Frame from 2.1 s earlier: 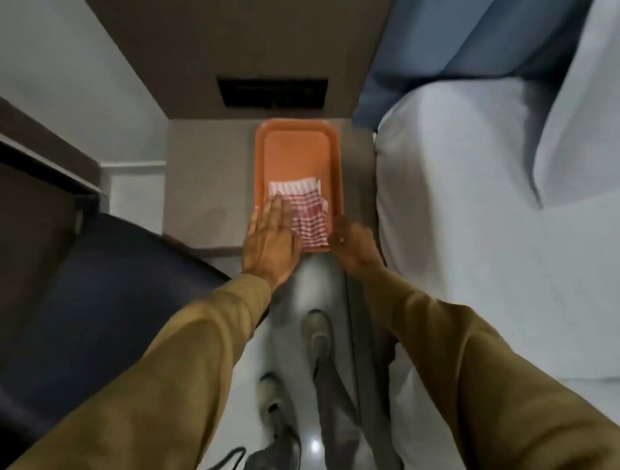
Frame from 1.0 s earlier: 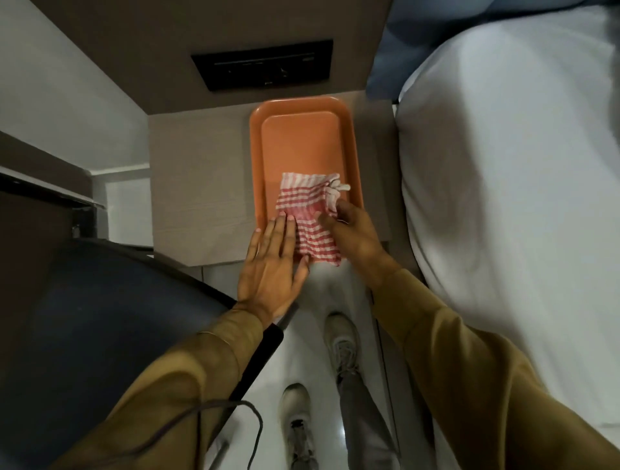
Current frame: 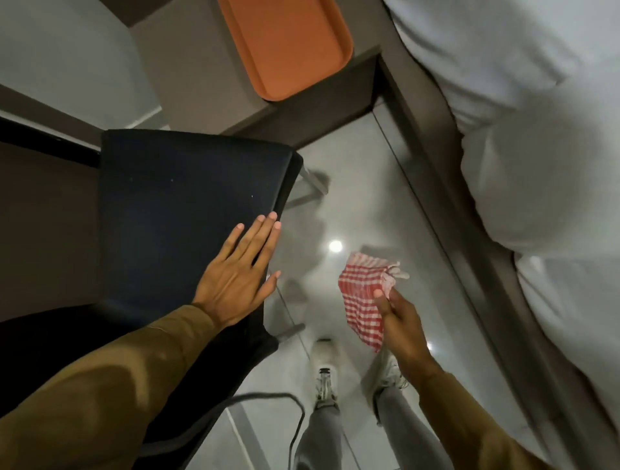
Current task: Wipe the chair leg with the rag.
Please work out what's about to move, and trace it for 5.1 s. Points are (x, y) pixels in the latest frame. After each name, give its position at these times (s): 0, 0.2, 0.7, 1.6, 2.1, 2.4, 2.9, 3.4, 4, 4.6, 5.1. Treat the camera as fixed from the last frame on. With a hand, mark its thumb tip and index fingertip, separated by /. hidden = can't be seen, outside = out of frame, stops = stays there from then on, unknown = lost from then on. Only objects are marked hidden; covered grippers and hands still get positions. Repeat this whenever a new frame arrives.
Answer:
red and white checkered rag: (366, 297) (361, 336) (348, 366) (294, 329) (280, 330) (294, 330) (280, 327) (293, 325) (287, 326) (284, 336) (291, 328)
left hand: (278, 267)/(271, 220) (266, 271)/(255, 224) (286, 286)/(280, 244) (277, 283)/(272, 245) (278, 283)/(273, 244) (277, 282)/(267, 242) (275, 279)/(268, 240) (274, 279)/(268, 242) (273, 279)/(266, 240) stops
right hand: (379, 293)/(373, 283) (371, 341)/(360, 340) (342, 377)/(341, 367) (297, 339)/(290, 338) (282, 354)/(280, 338) (298, 327)/(291, 333) (278, 356)/(284, 337) (297, 321)/(293, 318) (291, 327)/(279, 331) (280, 359)/(286, 340) (295, 341)/(289, 329)

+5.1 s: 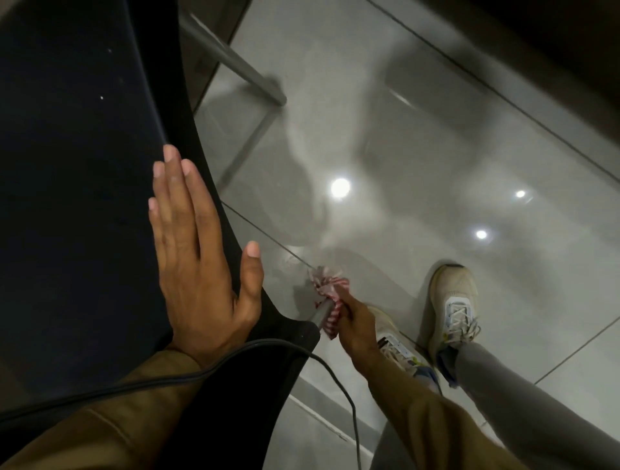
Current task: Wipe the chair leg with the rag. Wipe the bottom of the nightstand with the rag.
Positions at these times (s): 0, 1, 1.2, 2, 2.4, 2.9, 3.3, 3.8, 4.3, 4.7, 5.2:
red and white checkered rag: (330, 294) (317, 314) (346, 299) outside (220, 31) outside (234, 42) (179, 8) (230, 42) (199, 33) (185, 6)
left hand: (242, 229)/(177, 165) (255, 233)/(185, 161) (223, 200)/(157, 121) outside outside outside outside outside outside outside outside
right hand: (343, 307)/(328, 295) (336, 328)/(318, 319) (369, 298)/(345, 291) (190, 4)/outside (229, 46)/(238, 69) (203, 27)/(189, 1) (243, 45)/(231, 45) (205, 43)/(203, 26) (239, 60)/(232, 49) (216, 32)/(217, 38) (211, 50)/(192, 8)

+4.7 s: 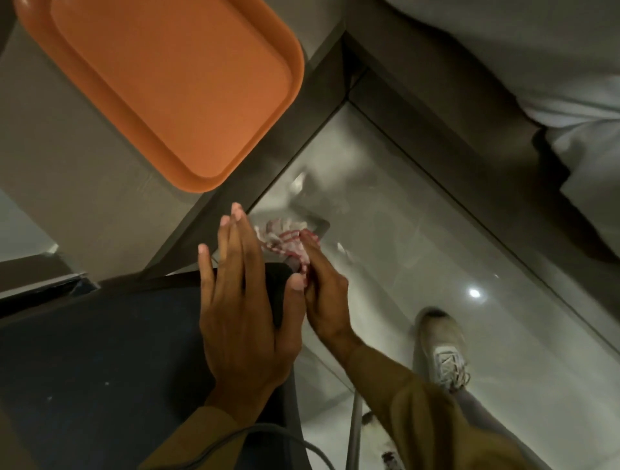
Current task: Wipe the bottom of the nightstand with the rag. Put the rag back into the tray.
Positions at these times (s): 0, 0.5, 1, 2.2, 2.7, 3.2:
red and white checkered rag: (288, 242) (286, 241) (314, 229) (342, 201) (170, 63) (172, 67)
left hand: (295, 267)/(242, 215) (290, 265)/(242, 213) (298, 272)/(255, 214) (297, 258)/(282, 212) (173, 150)/(139, 123) (137, 59)/(144, 73)
right hand: (305, 252)/(300, 241) (303, 279)/(293, 247) (318, 238)/(311, 241) (394, 101)/(350, 88) (212, 21)/outside (197, 59)/(208, 40)

